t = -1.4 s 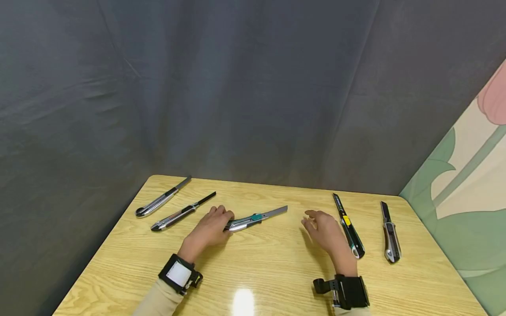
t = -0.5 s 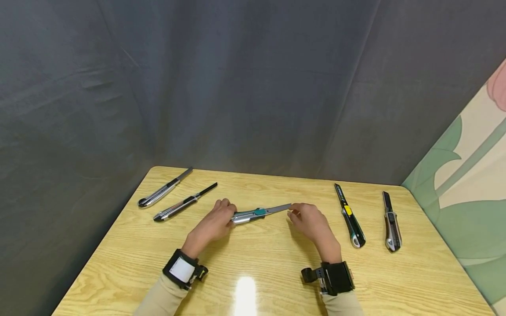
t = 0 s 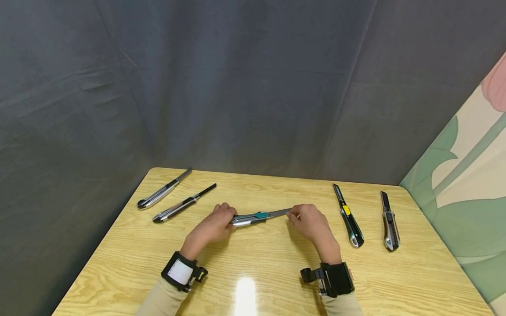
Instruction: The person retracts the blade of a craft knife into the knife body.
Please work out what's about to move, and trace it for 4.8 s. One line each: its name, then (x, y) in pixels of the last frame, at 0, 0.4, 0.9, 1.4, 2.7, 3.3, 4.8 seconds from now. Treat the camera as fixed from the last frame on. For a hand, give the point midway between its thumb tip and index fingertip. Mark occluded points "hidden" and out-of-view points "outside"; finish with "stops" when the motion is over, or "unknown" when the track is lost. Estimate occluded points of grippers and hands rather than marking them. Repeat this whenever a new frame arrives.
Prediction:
silver and teal craft knife: (255, 218) (257, 207) (260, 200) (265, 199) (267, 204) stops
left hand: (241, 222) (245, 215) (250, 209) (259, 212) (268, 219) stops
right hand: (293, 218) (290, 212) (278, 196) (279, 188) (274, 189) (276, 189) (271, 190)

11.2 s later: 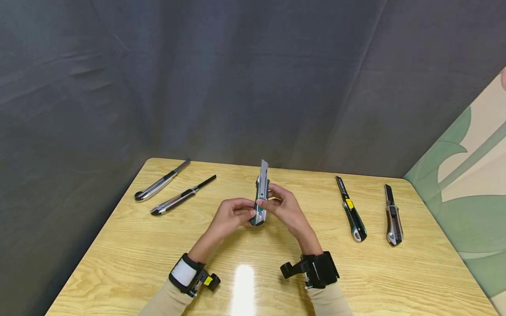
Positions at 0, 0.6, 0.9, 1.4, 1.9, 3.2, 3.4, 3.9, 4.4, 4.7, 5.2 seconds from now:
silver and teal craft knife: (262, 197) (261, 197) (261, 197) (260, 197) (260, 197) (259, 196) (260, 197) (258, 201) (259, 206) (259, 210) (259, 214)
left hand: (262, 209) (261, 208) (261, 209) (261, 208) (261, 209) (260, 209) (260, 209) (259, 212) (259, 217) (258, 222) (258, 225)
right hand: (264, 196) (265, 195) (265, 197) (263, 198) (263, 198) (262, 201) (263, 202) (262, 203) (265, 207) (265, 212) (267, 216)

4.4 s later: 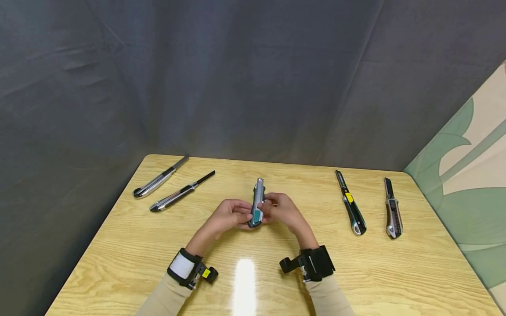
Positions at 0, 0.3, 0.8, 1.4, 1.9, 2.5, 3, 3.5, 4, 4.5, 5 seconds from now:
silver and teal craft knife: (258, 202) (258, 207) (258, 210) (257, 212) (257, 213) (257, 214) (257, 221) stops
left hand: (258, 213) (258, 217) (258, 221) (257, 225) (257, 225) (257, 224) (242, 207) (196, 186) (187, 191) (186, 196) (191, 198)
right hand: (265, 203) (265, 208) (266, 212) (265, 213) (266, 215) (267, 214) (268, 205) (266, 196) (253, 192) stops

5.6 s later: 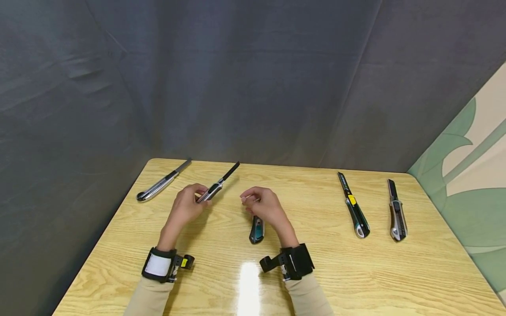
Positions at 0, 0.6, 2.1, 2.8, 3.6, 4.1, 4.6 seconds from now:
silver craft knife with black slider and black blade: (210, 192) (234, 194) (256, 192) stops
left hand: (214, 197) (237, 200) (254, 204) (261, 207) stops
right hand: (250, 200) (247, 196) (265, 181) stops

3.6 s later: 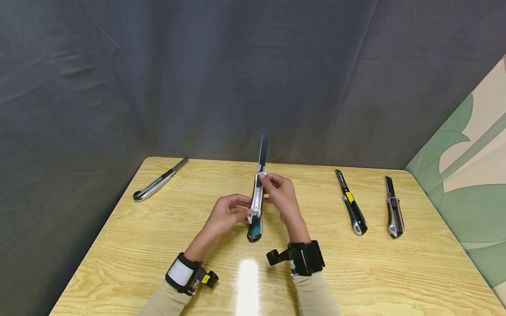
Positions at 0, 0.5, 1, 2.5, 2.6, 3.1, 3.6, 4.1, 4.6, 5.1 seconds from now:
right hand: (265, 178) (264, 177) (264, 178) (260, 182) (259, 182) (257, 184) (256, 184) (255, 185) (253, 187) (253, 189)

